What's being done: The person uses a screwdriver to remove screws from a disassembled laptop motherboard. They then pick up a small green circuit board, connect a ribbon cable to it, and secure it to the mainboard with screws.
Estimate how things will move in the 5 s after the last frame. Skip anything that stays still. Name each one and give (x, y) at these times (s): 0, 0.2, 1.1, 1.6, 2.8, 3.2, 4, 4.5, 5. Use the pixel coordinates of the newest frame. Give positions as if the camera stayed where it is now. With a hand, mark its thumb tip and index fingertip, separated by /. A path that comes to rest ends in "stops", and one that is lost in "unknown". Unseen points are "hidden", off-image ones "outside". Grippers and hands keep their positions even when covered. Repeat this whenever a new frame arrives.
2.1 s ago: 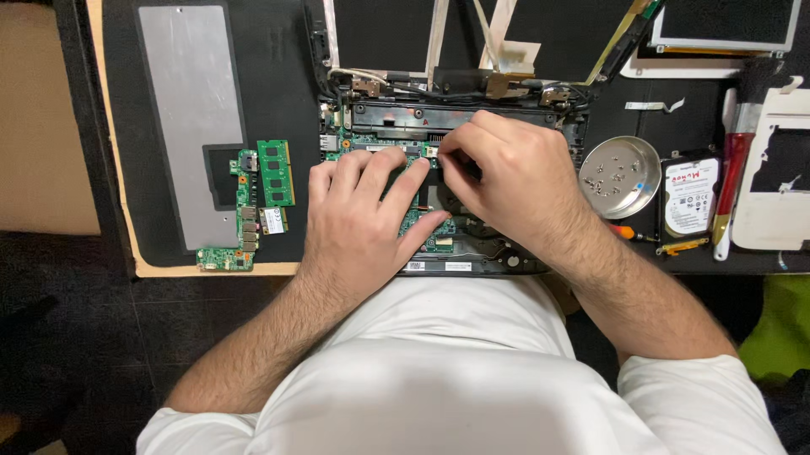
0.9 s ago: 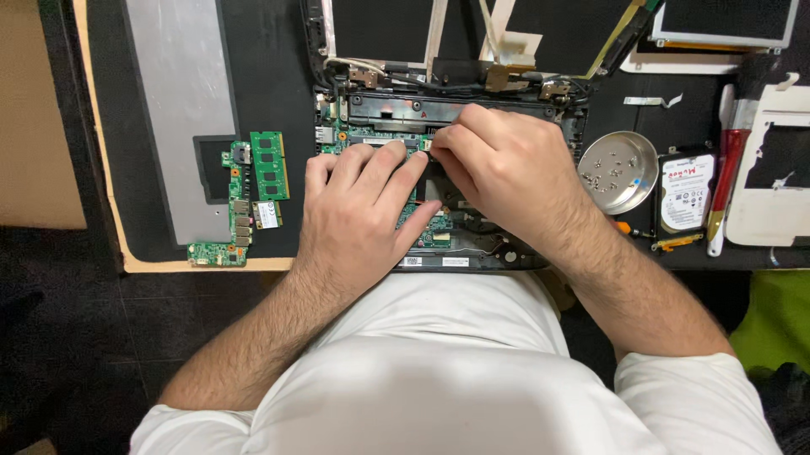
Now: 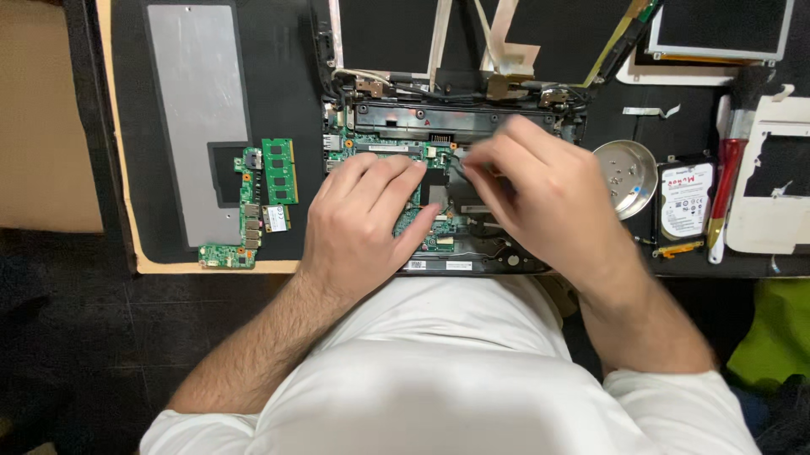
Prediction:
red and orange screwdriver: (612, 233) (612, 233) (612, 233) (612, 233) (599, 232) (595, 232) (407, 108) (399, 95) (388, 109)
left hand: (436, 200)/(421, 167) (423, 213)/(428, 189) (397, 236)/(397, 237) (334, 121)/(328, 103) (341, 128)/(320, 103) (342, 128)/(298, 46) (338, 124)/(313, 45) (338, 121)/(321, 42) (339, 122)/(321, 42)
right hand: (466, 161)/(474, 164) (497, 223)/(505, 225) (523, 262)/(527, 259) (498, 260)/(502, 268) (598, 236)/(600, 229) (604, 242)/(604, 232) (384, 134)/(391, 96) (377, 110)/(396, 81) (372, 119)/(380, 99)

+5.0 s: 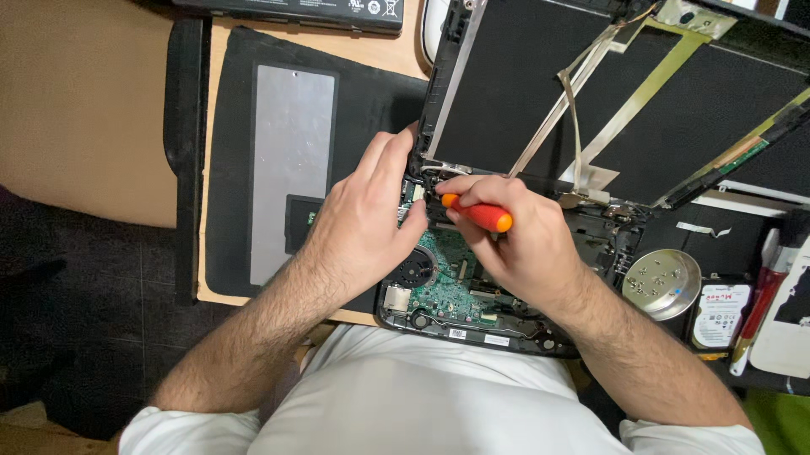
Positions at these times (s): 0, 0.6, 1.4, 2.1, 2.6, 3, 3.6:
red and orange screwdriver: (473, 211) (479, 206) (474, 212) (473, 216) (480, 213) (460, 230) (466, 227)
right hand: (454, 213)/(468, 201) (456, 211)/(479, 197) (455, 215)/(475, 206) (451, 217)/(469, 211) (454, 213)/(479, 205) (442, 225)/(455, 220) (442, 226)/(465, 222)

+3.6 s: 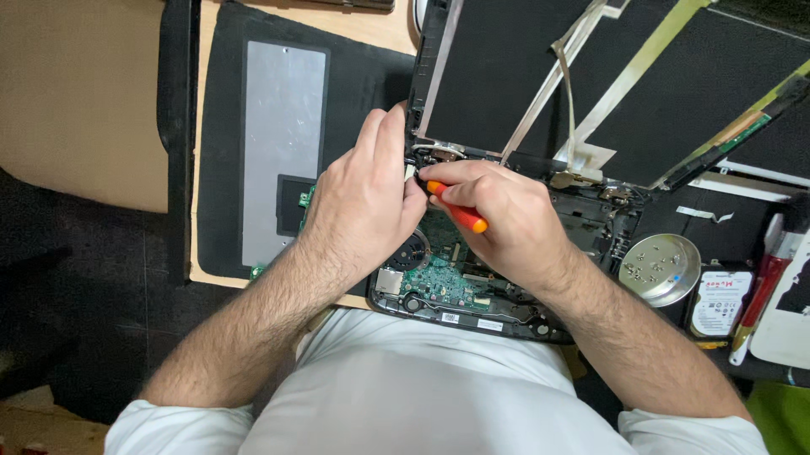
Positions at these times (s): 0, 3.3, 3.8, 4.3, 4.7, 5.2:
red and orange screwdriver: (456, 206) (452, 267) (451, 269) (449, 271) (449, 291) (503, 373)
left hand: (406, 181)/(403, 109) (426, 278)/(425, 265) (426, 280)/(423, 267) (421, 282)/(418, 269) (411, 311)/(409, 287) (474, 381)/(473, 356)

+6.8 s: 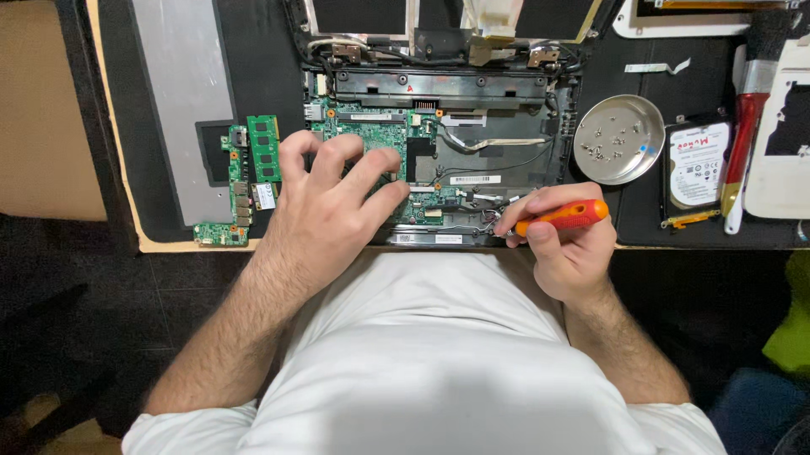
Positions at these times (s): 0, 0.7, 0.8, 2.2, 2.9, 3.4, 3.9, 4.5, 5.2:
red and orange screwdriver: (552, 220) (545, 216) (525, 221) (453, 221) (452, 221) (451, 221) (441, 230) (451, 226) (453, 223)
left hand: (390, 179)/(395, 187) (367, 184)/(366, 203) (367, 187)/(366, 205) (381, 179)/(376, 195) (389, 184)/(375, 197) (385, 182)/(376, 199) (385, 184)/(374, 200) (378, 183)/(375, 198) (389, 181)/(374, 195)
right hand: (540, 227)/(539, 206) (523, 223)/(528, 203) (500, 230)/(504, 212) (426, 225)/(447, 212) (425, 225)/(446, 212) (425, 223)/(446, 213) (413, 235)/(435, 225) (424, 226)/(448, 217) (427, 225)/(450, 218)

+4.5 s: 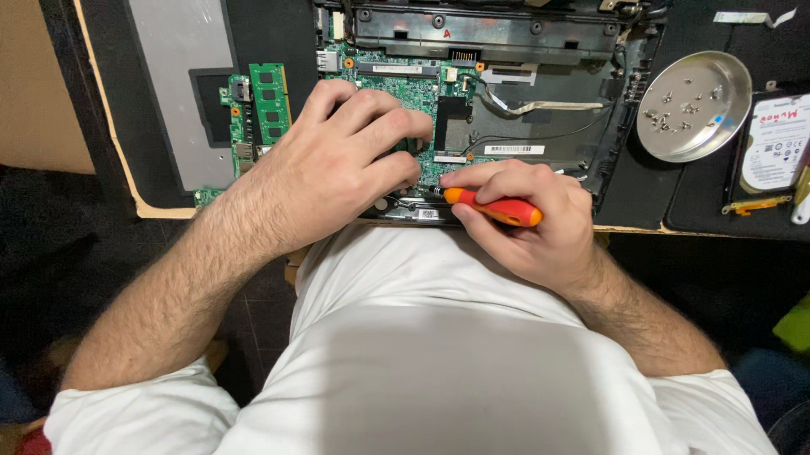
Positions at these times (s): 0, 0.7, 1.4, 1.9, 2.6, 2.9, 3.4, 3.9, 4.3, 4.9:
red and orange screwdriver: (487, 206) (490, 204) (489, 205) (489, 205) (488, 206) (494, 208) (585, 241) (581, 210) (625, 196) (625, 201)
left hand: (404, 152)/(400, 169) (417, 149)/(399, 165) (415, 149)/(394, 168) (413, 149)/(397, 168) (421, 161)/(409, 150) (417, 176)/(411, 147) (400, 205)/(384, 165) (423, 217)/(398, 160) (414, 222)/(399, 215) (477, 184)/(468, 180)
right hand: (456, 205)/(485, 197) (459, 203)/(488, 197) (458, 203)/(486, 196) (455, 204)/(487, 196) (455, 204)/(485, 198) (461, 206)/(494, 198) (553, 237)/(608, 223) (551, 202)/(600, 191) (607, 196)/(647, 175) (605, 193)/(638, 180)

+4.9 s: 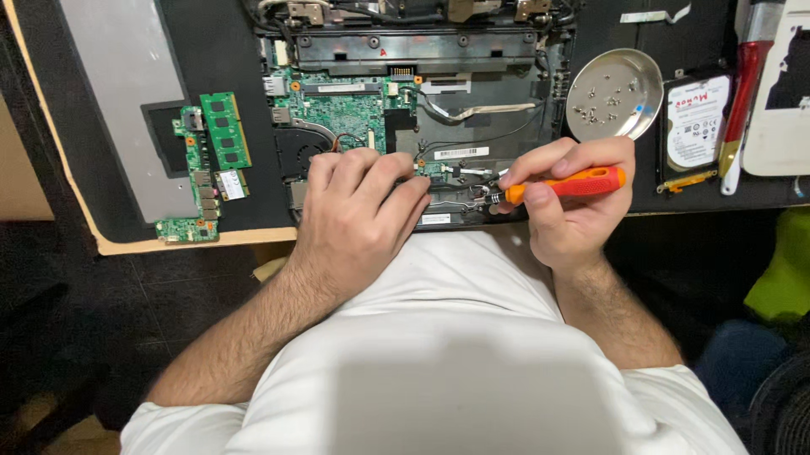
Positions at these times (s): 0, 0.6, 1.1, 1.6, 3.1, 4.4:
red and orange screwdriver: (557, 187) (632, 212) (583, 211) (597, 195) (589, 183) (589, 183)
L-shaped green circuit board with ports: (200, 182) (200, 182) (200, 182) (200, 182) (173, 188) (589, 257)
left hand: (428, 188)/(420, 185) (442, 184)/(444, 175) (452, 173)/(450, 178) (470, 207)/(442, 181) (177, 231)/(155, 236) (482, 183)/(490, 164)
right hand: (538, 182)/(567, 168) (630, 211)/(643, 195) (562, 205)/(578, 177) (588, 205)/(589, 168) (559, 206)/(583, 184) (552, 230)/(566, 226)

